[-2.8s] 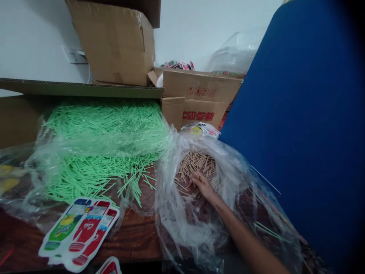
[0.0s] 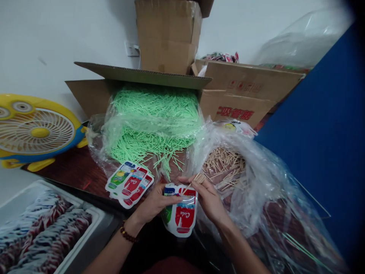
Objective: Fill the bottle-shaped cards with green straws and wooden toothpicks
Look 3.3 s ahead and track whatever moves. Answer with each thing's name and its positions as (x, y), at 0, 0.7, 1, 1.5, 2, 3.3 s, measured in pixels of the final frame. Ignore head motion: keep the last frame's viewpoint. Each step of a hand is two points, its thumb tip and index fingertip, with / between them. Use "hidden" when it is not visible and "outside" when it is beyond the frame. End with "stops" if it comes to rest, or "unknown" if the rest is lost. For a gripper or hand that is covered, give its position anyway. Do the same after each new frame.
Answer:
bottle-shaped green and red card pouch: (180, 210) (179, 210) (178, 210) (174, 204) (176, 195) (174, 197)
bunch of wooden toothpicks: (197, 180) (195, 181) (193, 182) (179, 192) (184, 187) (181, 189)
left hand: (184, 200)/(186, 192) (180, 202)/(183, 199) (179, 202)/(182, 198) (178, 191)/(178, 192) (177, 192)/(174, 181) (179, 190)/(178, 187)
right hand: (194, 182)/(190, 181) (195, 177)/(195, 176) (191, 182)/(189, 182) (184, 185)/(176, 176) (183, 195)/(180, 187) (181, 196)/(185, 196)

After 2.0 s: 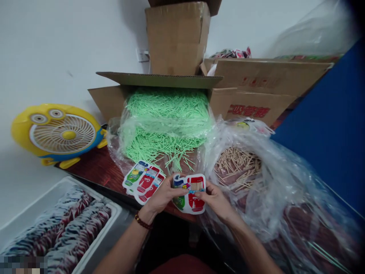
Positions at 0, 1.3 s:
right hand: (195, 194)/(193, 185) (194, 195)/(197, 195)

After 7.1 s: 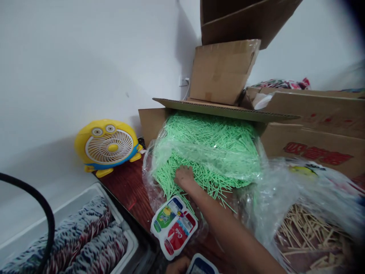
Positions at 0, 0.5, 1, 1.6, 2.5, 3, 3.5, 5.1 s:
bunch of green straws: hidden hidden (213, 185) (226, 209) (231, 217) (261, 256) outside outside
right hand: (179, 176)/(179, 174) (181, 178)/(184, 177) (211, 189)/(211, 194) (222, 211)/(221, 213) (229, 219)/(226, 217) (266, 248)/(261, 234) outside/(264, 273) outside/(318, 259)

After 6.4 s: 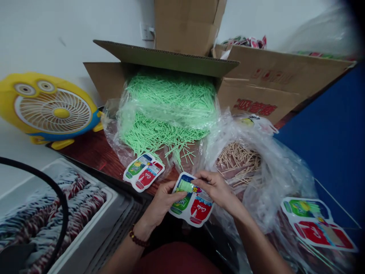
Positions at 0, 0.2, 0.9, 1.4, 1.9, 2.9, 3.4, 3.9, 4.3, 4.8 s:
bottle-shaped green and red card pouch: (192, 200) (193, 202) (194, 207) (200, 213) (201, 218) (200, 216) (202, 217) stops
bunch of green straws: (186, 186) (186, 188) (185, 193) (193, 197) (193, 199) (191, 198) (193, 198) stops
bunch of wooden toothpicks: hidden hidden hidden hidden hidden hidden (233, 166) (232, 165) (236, 166) (249, 168)
left hand: (188, 194)/(189, 187) (190, 196)/(191, 191) (198, 199)/(195, 190) (211, 205)/(205, 204) (209, 207)/(203, 211) (207, 204)/(201, 206) (210, 206)/(204, 208) stops
right hand: (193, 181)/(192, 185) (193, 181)/(192, 184) (202, 191)/(202, 195) (208, 196)/(209, 201) (231, 156)/(226, 159) (228, 156)/(229, 156) (232, 165)/(230, 163) (229, 166)/(227, 165) (232, 166)/(228, 165) (251, 163)/(246, 162)

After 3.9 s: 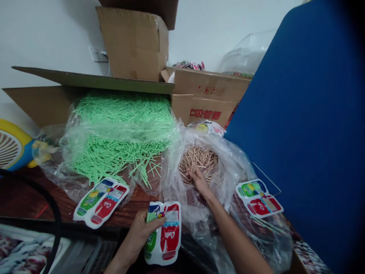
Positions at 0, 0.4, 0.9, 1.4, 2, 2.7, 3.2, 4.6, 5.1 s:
bottle-shaped green and red card pouch: (163, 232) (163, 235) (164, 234) (167, 228) (168, 229) (166, 218) (166, 217) (162, 202) (160, 204)
bunch of green straws: (152, 216) (152, 218) (153, 215) (156, 209) (157, 209) (155, 202) (154, 202) (150, 194) (148, 195)
bunch of wooden toothpicks: (192, 170) (195, 170) (203, 170) (195, 176) (184, 186) (174, 196) (175, 204) (171, 192) (169, 192)
left hand: (168, 219)/(166, 224) (167, 220)/(166, 223) (168, 219)/(168, 224) (170, 213)/(172, 217) (172, 215)/(173, 216) (166, 207)/(167, 201) (164, 208)/(165, 203) (161, 198)/(158, 194) (158, 200)/(160, 194)
right hand: (189, 172)/(189, 171) (191, 172)/(189, 171) (202, 166)/(201, 165) (195, 170)/(195, 168) (183, 181)/(182, 179) (178, 184)/(172, 182) (172, 182)/(166, 185) (166, 204)/(164, 194) (166, 205)/(165, 194)

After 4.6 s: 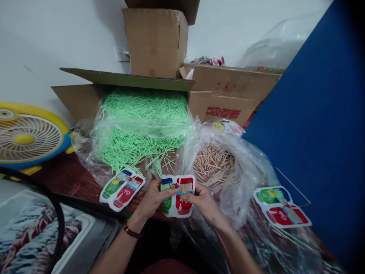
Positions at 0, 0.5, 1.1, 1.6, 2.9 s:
bottle-shaped green and red card pouch: (177, 196) (175, 197) (176, 194) (177, 194) (279, 206)
bunch of green straws: (166, 186) (164, 187) (165, 188) (166, 188) (276, 194)
bunch of wooden toothpicks: (186, 187) (184, 186) (186, 189) (189, 187) (292, 213)
left hand: (178, 191)/(175, 187) (176, 192)/(177, 187) (179, 193)/(179, 187) (180, 192)/(180, 186) (184, 199)/(187, 197)
right hand: (183, 197)/(181, 187) (183, 197)/(182, 188) (187, 195)/(186, 187) (185, 193)/(184, 188) (307, 218)/(310, 218)

